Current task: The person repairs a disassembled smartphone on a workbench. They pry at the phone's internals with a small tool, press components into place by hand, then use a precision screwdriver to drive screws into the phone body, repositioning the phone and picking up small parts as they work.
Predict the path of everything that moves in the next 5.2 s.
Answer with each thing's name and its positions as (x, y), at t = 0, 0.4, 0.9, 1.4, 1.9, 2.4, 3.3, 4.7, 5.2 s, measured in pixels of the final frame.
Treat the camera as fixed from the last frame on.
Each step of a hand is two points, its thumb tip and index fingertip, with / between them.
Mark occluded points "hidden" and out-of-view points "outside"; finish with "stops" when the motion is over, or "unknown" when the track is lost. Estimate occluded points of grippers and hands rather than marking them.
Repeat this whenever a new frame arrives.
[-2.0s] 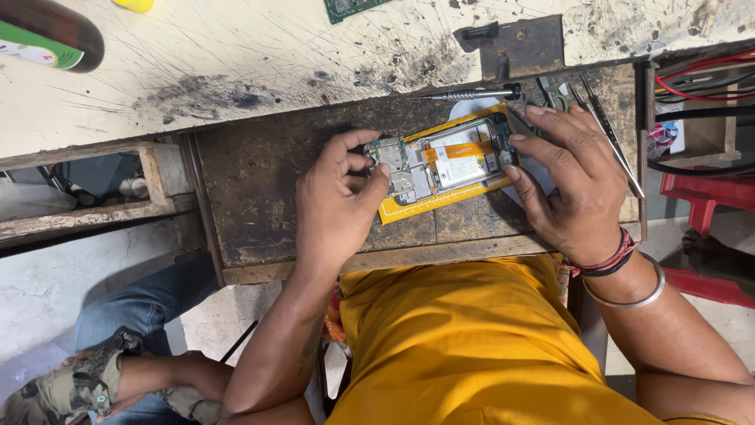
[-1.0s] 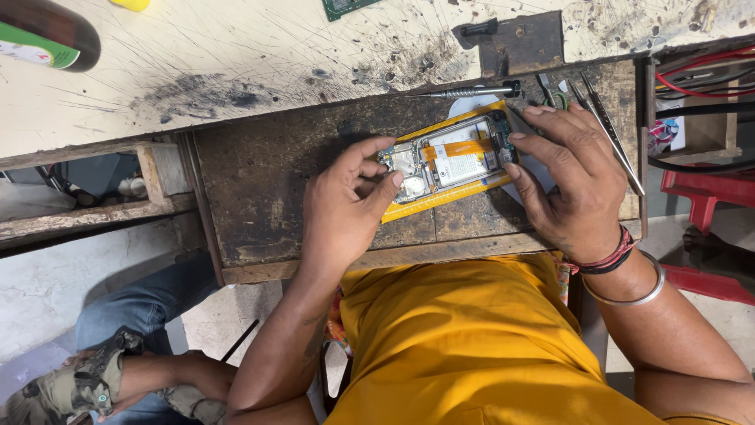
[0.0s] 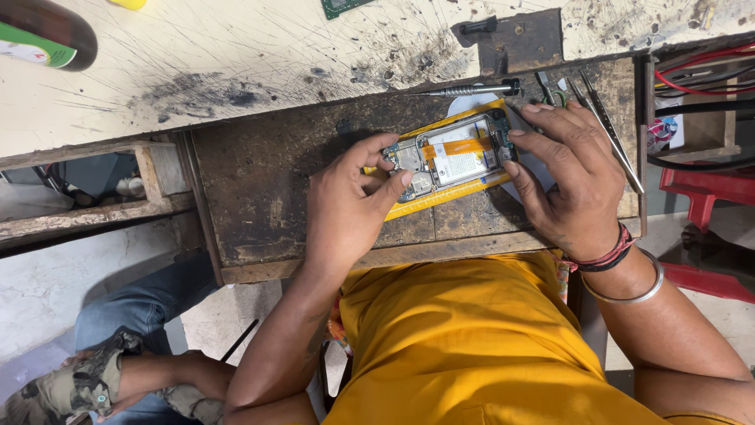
opened smartphone body: (449, 156) (450, 156) (449, 156) (449, 156) (448, 156) (449, 157) (450, 157) (445, 171) (446, 176)
left hand: (406, 176)/(392, 138) (410, 178)/(393, 139) (411, 182)/(393, 140) (416, 187)/(391, 142) (417, 189)/(391, 142) (415, 189)/(392, 141) (421, 195)/(397, 145) (405, 221)/(415, 200) (400, 215)/(415, 192)
right hand: (507, 160)/(517, 136) (506, 160)/(516, 137) (507, 161)/(517, 138) (507, 159)/(517, 136) (506, 160)/(516, 137) (504, 161)/(514, 138) (501, 164)/(507, 139) (470, 206)/(471, 141) (471, 210)/(473, 143)

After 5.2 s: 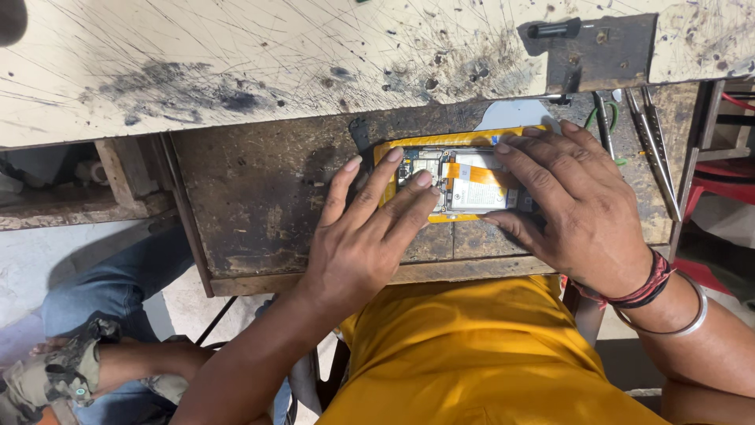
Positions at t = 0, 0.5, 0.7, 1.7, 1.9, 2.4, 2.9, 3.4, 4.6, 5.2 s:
opened smartphone body: (464, 181) (468, 176) (469, 172) (466, 170) (468, 169) (464, 170) (467, 170) (468, 167) (471, 166) (463, 166)
phone motherboard with metal shields: (421, 172) (423, 167) (423, 163) (427, 159) (427, 160) (427, 160) (431, 159) stops
left hand: (409, 219)/(427, 195) (411, 216)/(426, 186) (411, 210)/(427, 183) (412, 211)/(437, 180) (414, 214)/(439, 180) (416, 216)/(441, 180) (422, 213)/(443, 178) stops
right hand: (488, 219)/(502, 150) (530, 167)/(540, 123) (566, 116)/(555, 89) (481, 196)/(451, 150) (481, 201)/(449, 156) (477, 203)/(449, 150) (472, 204)/(449, 152) (472, 202)/(451, 150) (472, 207)/(459, 152) (471, 210)/(457, 153)

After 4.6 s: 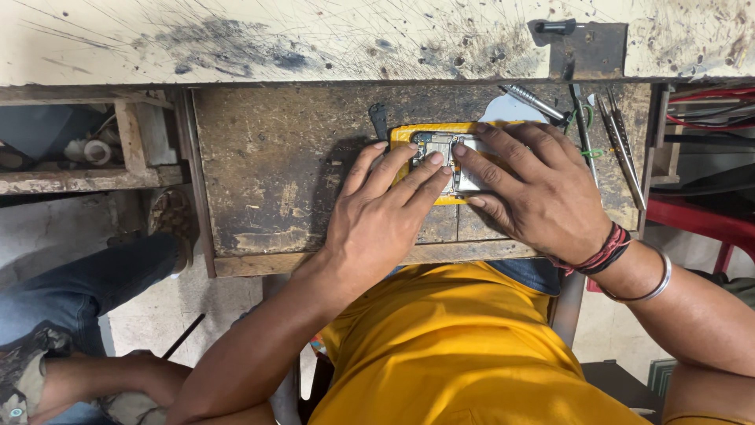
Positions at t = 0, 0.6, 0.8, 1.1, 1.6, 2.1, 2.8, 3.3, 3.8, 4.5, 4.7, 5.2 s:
silver precision screwdriver: (533, 103) (533, 103) (533, 103) (533, 103) (533, 103) (533, 103) (533, 103) (533, 103) (527, 99) (493, 238) (510, 220) (520, 194)
left hand: (422, 202)/(441, 171) (421, 202)/(439, 171) (420, 201)/(439, 171) (420, 201)/(437, 170) (420, 199)/(437, 167) (423, 194)/(431, 175) (424, 194)/(433, 174) (424, 192)/(429, 173) (424, 197)/(431, 172) (437, 231)/(430, 214) (399, 216)/(400, 207) (304, 169)/(300, 153)
right hand: (467, 201)/(458, 148) (466, 205)/(456, 150) (461, 207)/(454, 152) (461, 206)/(455, 152) (462, 206)/(448, 155) (465, 209)/(455, 166) (459, 209)/(447, 160) (472, 196)/(467, 147) (540, 114)/(555, 115) (504, 248)/(514, 232) (523, 225)/(526, 214) (539, 199)/(538, 190)

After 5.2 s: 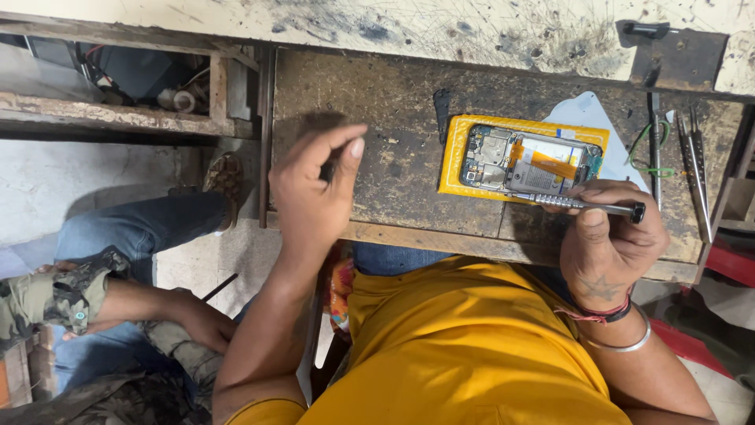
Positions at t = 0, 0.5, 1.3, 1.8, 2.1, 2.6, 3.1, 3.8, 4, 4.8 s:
silver precision screwdriver: (572, 203) (568, 205) (556, 206) (560, 203) (539, 190) (511, 183) (508, 184) (616, 201) (587, 203) (557, 200)
left hand: (361, 144)/(359, 129) (370, 133)/(370, 114) (413, 143)/(405, 139) (413, 148)/(416, 137) (425, 155)/(428, 125) (438, 169)/(441, 135) (441, 171)/(446, 139) (455, 208)/(484, 184) (464, 209)/(487, 185) (455, 214)/(486, 186)
right hand: (591, 212)/(593, 203) (584, 213)/(585, 206) (572, 213)/(575, 206) (576, 209)/(579, 202) (549, 198)/(553, 189) (518, 191)/(525, 176) (512, 189)/(522, 179) (619, 204)/(690, 187) (591, 210)/(653, 180) (551, 203)/(587, 188)

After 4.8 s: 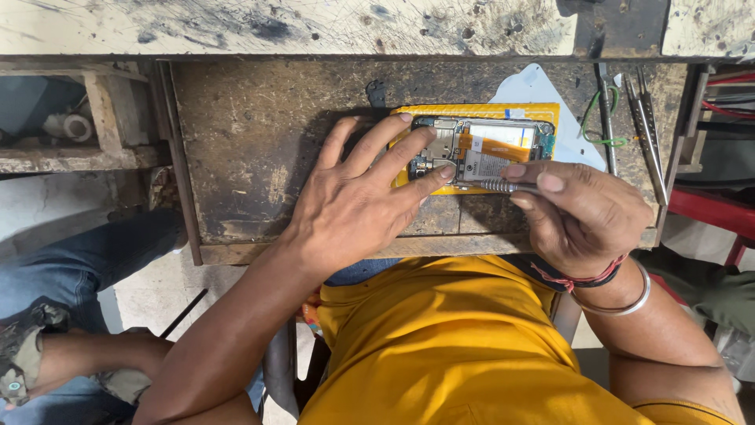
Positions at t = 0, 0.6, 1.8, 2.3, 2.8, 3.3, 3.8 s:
opened smartphone body: (481, 152) (480, 153) (480, 152) (482, 150) (480, 153) (449, 168) (449, 168)
silver precision screwdriver: (513, 187) (482, 183) (475, 184) (467, 184) (532, 178) (471, 137) (439, 122)
left hand: (414, 208)/(442, 175) (416, 207)/(442, 176) (416, 201)/(435, 177) (418, 204)/(441, 176) (415, 184)/(430, 160) (348, 129)/(351, 111) (363, 139)/(370, 116)
right hand: (508, 188)/(542, 171) (461, 218)/(472, 201) (473, 208)/(477, 192) (479, 205)/(470, 188) (512, 184)/(559, 158) (466, 138)/(503, 129) (436, 128)/(468, 115)

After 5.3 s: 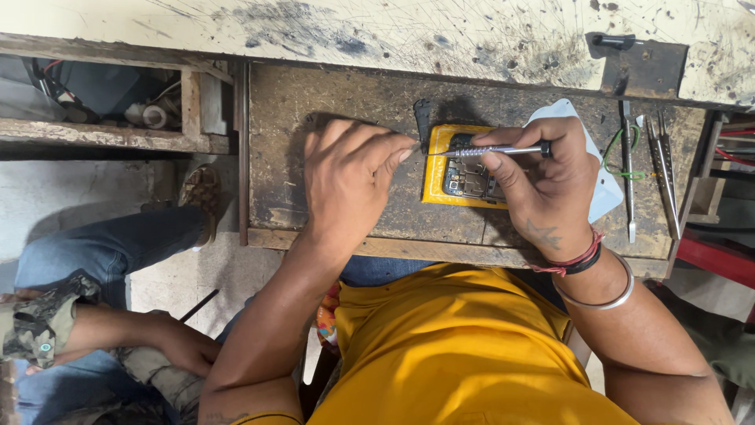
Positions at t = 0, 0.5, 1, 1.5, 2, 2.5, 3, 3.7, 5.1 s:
opened smartphone body: (480, 177) (480, 177) (480, 177) (480, 177) (480, 177) (480, 177) (510, 172) stops
yellow padded mat: (477, 171) (477, 171) (477, 171) (477, 171) (477, 171) (477, 171) (501, 168) stops
silver precision screwdriver: (493, 151) (488, 154) (495, 149) (495, 151) (496, 153) (490, 159) (584, 146) (549, 147) (533, 133)
left hand: (410, 153)/(409, 143) (413, 159)/(416, 142) (425, 171)/(421, 153) (419, 165)/(418, 155) (421, 165)/(419, 155) (425, 167)/(421, 150) (451, 208)/(466, 165) (446, 201)/(467, 168) (442, 200)/(463, 169)
right hand: (489, 155)/(522, 140) (483, 156)/(514, 141) (495, 154)/(529, 135) (495, 156)/(530, 143) (497, 157)/(532, 142) (490, 165)/(526, 153) (563, 145)/(635, 121) (544, 146)/(580, 118) (504, 147)/(528, 106)

